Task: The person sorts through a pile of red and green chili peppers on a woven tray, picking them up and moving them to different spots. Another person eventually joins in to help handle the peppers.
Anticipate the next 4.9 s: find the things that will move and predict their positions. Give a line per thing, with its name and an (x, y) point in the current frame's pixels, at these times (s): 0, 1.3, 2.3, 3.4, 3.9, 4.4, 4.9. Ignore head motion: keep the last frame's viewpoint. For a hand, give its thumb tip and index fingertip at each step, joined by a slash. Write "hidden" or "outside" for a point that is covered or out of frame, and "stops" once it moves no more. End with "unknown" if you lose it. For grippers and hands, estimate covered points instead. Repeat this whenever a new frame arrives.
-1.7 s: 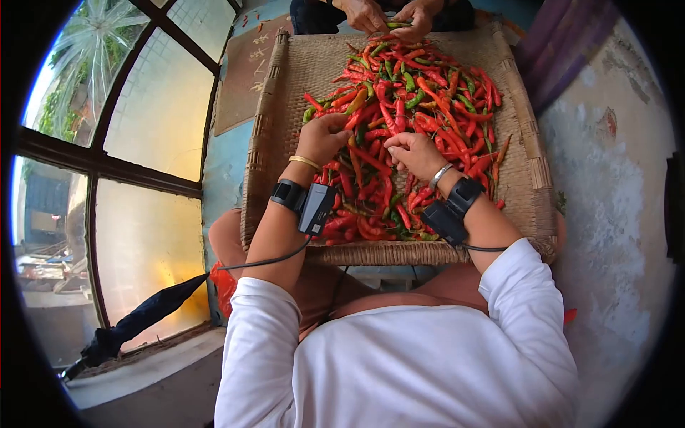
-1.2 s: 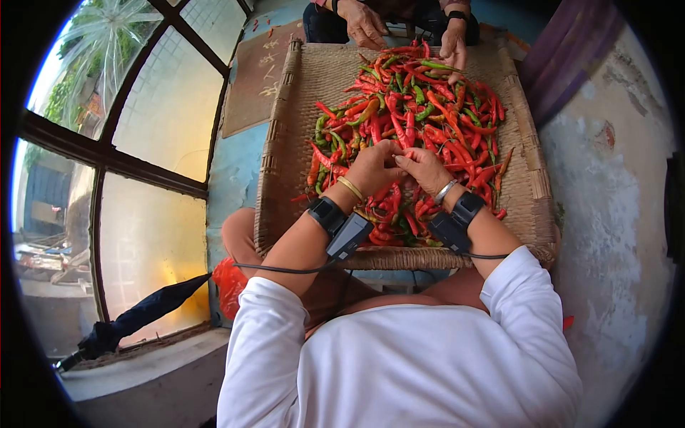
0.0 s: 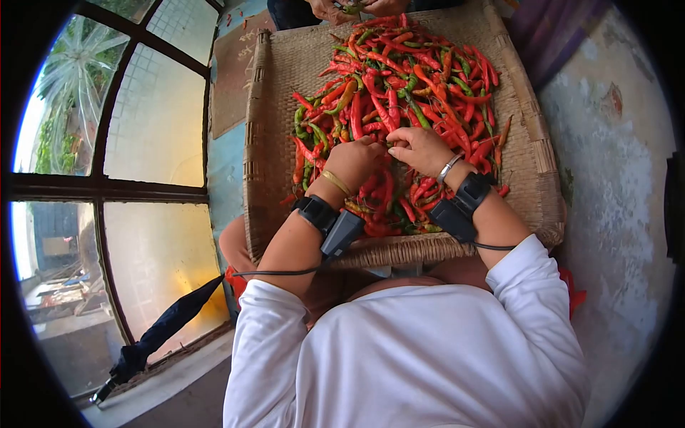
long red chili pepper: hidden hidden (406, 140) (404, 160) hidden hidden hidden
orange chili pepper: hidden hidden hidden hidden (391, 160) (386, 159) (380, 59)
left hand: (373, 165)/(376, 153) (380, 170)/(383, 159) (376, 167)/(379, 158) (390, 166)/(384, 163) (377, 180)/(371, 171) (376, 175)/(372, 170) (392, 153)/(393, 156)
right hand: (392, 151)/(390, 140) (399, 153)/(394, 139) (416, 168)/(414, 164) (402, 133)/(406, 131) (390, 138)/(390, 132) (393, 168)/(391, 153) (407, 92)/(404, 85)

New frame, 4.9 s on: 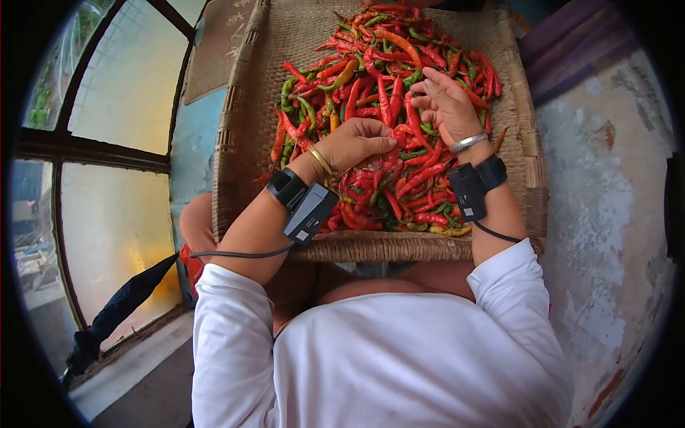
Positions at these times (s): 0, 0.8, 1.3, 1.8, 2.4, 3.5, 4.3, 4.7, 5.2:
red chili pepper: hidden hidden hidden hidden hidden hidden (413, 115) (391, 50) (391, 50)
left hand: (395, 142)/(393, 146) (381, 177)/(368, 172) (382, 166)/(366, 164) (393, 163)/(385, 162) (366, 187)/(376, 179) (373, 160)/(375, 153) (357, 105)/(359, 113) (364, 107)/(366, 114) (375, 119)/(374, 127)
right hand: (423, 83)/(416, 75) (436, 82)/(430, 74) (386, 147)/(389, 142) (395, 138)/(394, 140) (383, 144)/(382, 137) (422, 93)/(417, 92) (413, 116)/(414, 121) (432, 97)/(426, 83) (406, 106)/(407, 114)

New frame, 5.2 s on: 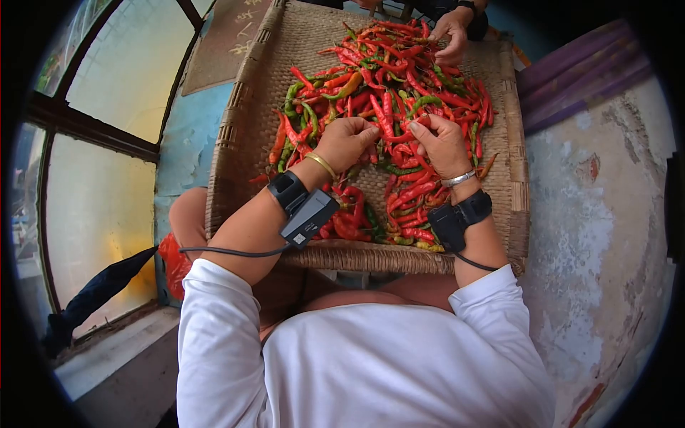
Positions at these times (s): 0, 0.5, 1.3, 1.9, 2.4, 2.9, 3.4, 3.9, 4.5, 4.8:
left hand: (378, 133)/(375, 141) (354, 193)/(354, 188) (349, 192)/(350, 186) (353, 194)/(353, 187) (362, 193)/(367, 181) (367, 188)/(373, 180) (365, 191)/(371, 182) (373, 190)/(381, 178) (352, 202)/(358, 188) (354, 200)/(360, 186)
right hand: (410, 125)/(410, 132) (439, 114)/(431, 115) (396, 175)/(394, 174) (429, 121)/(424, 115) (394, 139)/(389, 131) (390, 142)/(386, 137) (389, 148)/(384, 142) (383, 167)/(379, 163) (392, 180)/(380, 157) (399, 175)/(388, 155)

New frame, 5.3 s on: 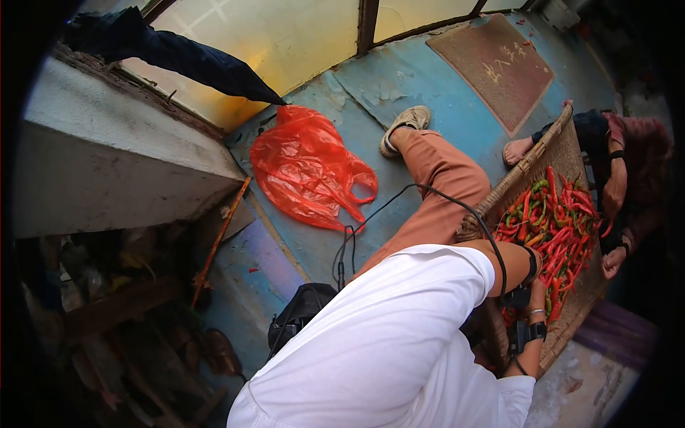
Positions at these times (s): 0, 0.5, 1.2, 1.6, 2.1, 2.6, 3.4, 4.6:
curved green chili pepper: hidden hidden (574, 258) (566, 272) (566, 272) hidden hidden hidden
long orange-red chili pepper: hidden hidden hidden hidden hidden (567, 269) (575, 246) (575, 246)
left hand: (513, 278)/(517, 272) (552, 282)/(548, 275) (556, 257)/(555, 255) (540, 271)/(545, 265) (539, 275)/(547, 270) (548, 256)/(551, 249) (546, 252)/(553, 244) (543, 263)/(543, 257)
right hand: (522, 284)/(522, 278) (546, 284)/(545, 286) (573, 284)/(571, 279) (539, 283)/(542, 278) (547, 276)/(542, 278) (582, 295)/(570, 298) (532, 286)/(535, 281) (567, 282)/(563, 272)

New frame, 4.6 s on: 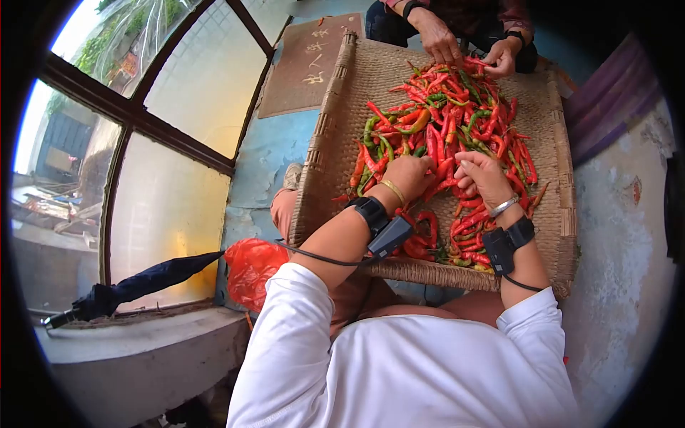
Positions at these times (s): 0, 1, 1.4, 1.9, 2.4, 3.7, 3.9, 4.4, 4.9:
left hand: (432, 175)/(429, 170) (433, 188)/(428, 180) (432, 190)/(429, 181) (432, 191)/(430, 183) (431, 190)/(431, 185) (444, 192)/(437, 191) (449, 194)/(438, 186) (445, 188)/(442, 183) (424, 174)/(422, 167)
right hand: (465, 162)/(457, 157) (439, 204)/(433, 193) (439, 201)/(435, 193) (439, 201)/(436, 195) (445, 186)/(446, 175) (448, 179)/(447, 175) (446, 178)/(446, 176) (490, 134)/(496, 117) (441, 203)/(438, 183)

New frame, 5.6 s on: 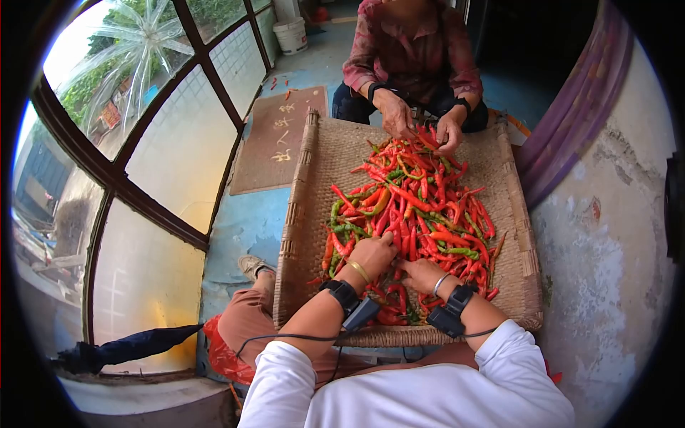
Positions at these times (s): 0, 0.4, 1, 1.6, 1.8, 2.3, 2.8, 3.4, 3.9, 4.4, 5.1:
thick red chili pepper: hidden hidden (407, 258) (421, 248) (447, 222) (451, 239) (451, 239) (451, 239) (451, 239) (451, 239) hidden
left hand: (389, 255)/(389, 252) (405, 262)/(401, 258) (402, 240)/(400, 229) (418, 265)/(407, 261) (416, 262)/(409, 260) (402, 237)/(404, 239) (406, 243)/(408, 243) (379, 237)/(376, 223) (380, 248)/(377, 239) (389, 240)/(386, 231) (409, 261)/(412, 235)
right hand: (404, 281)/(397, 267) (414, 281)/(405, 275) (407, 254)/(406, 246) (432, 229)/(426, 233) (471, 206)/(461, 208) (402, 268)/(404, 260) (405, 270)/(410, 273) (425, 236)/(420, 232) (412, 253)/(409, 248) (412, 249)/(410, 243) (436, 229)/(434, 231)

